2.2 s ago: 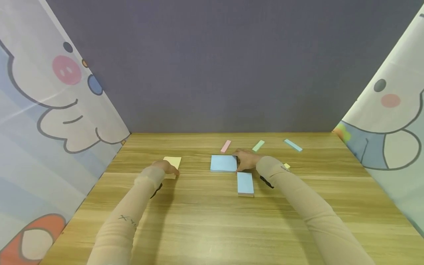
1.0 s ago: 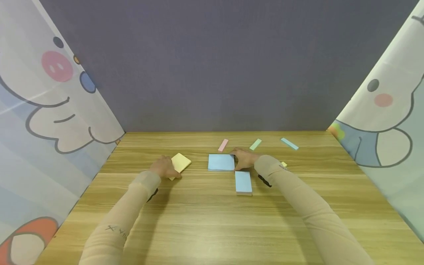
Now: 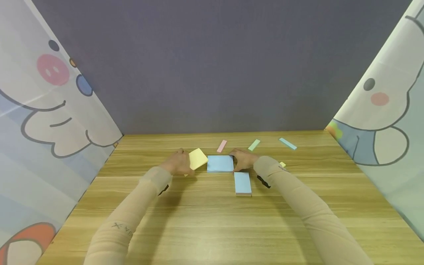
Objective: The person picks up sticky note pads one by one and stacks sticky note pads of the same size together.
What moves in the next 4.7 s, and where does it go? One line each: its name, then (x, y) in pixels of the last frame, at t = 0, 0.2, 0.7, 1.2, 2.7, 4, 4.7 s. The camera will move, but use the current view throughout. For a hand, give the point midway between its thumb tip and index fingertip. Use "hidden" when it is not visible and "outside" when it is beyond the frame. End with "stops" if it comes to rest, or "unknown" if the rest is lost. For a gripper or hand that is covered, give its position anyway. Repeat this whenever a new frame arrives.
large yellow sticky note pad: (195, 160) (198, 160) (207, 160) (213, 160) (221, 160) stops
left hand: (188, 168) (191, 167) (201, 166) (208, 165) (217, 163) (218, 166) (218, 166)

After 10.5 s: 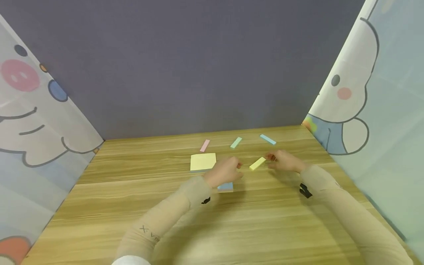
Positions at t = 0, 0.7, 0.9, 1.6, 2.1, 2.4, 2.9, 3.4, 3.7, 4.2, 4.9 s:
narrow yellow sticky note pad: (258, 163) (259, 162) (261, 162) (256, 162) (251, 161) (248, 161) (248, 161) (245, 161) (241, 160) stops
left hand: (242, 172) (258, 168) (258, 169) (252, 166) (244, 166) (242, 166) (240, 164) (237, 162) (233, 162) stops
right hand: (269, 163) (264, 162) (263, 163) (261, 164) (256, 165) (254, 165) (255, 163) (251, 163) (248, 163) stops

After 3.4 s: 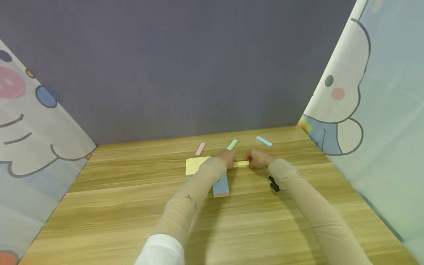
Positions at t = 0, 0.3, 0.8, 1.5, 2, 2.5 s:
left hand: (233, 166) (229, 165) (228, 165) (227, 165) (222, 152) unknown

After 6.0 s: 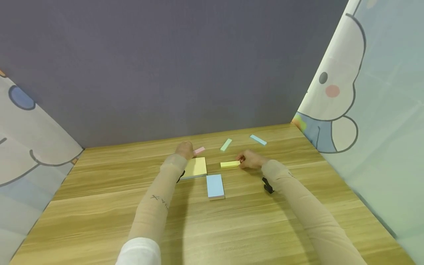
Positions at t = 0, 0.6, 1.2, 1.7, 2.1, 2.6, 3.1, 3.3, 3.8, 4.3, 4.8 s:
narrow pink sticky note pad: (198, 151) (198, 151) (200, 150) (203, 149) (206, 150) (214, 150) (218, 153) (220, 153) (225, 156) (228, 158) (230, 160)
left hand: (192, 155) (193, 156) (194, 155) (196, 154) (200, 154) (207, 154) (213, 156) (215, 157) (220, 160) (222, 162) (223, 164)

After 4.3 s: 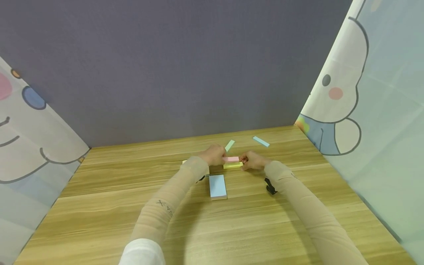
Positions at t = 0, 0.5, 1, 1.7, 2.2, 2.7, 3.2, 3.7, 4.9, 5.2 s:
left hand: (224, 163) (226, 165) (227, 166) (228, 167) (228, 168) (227, 168) (228, 170) (228, 170) (220, 156) (225, 153)

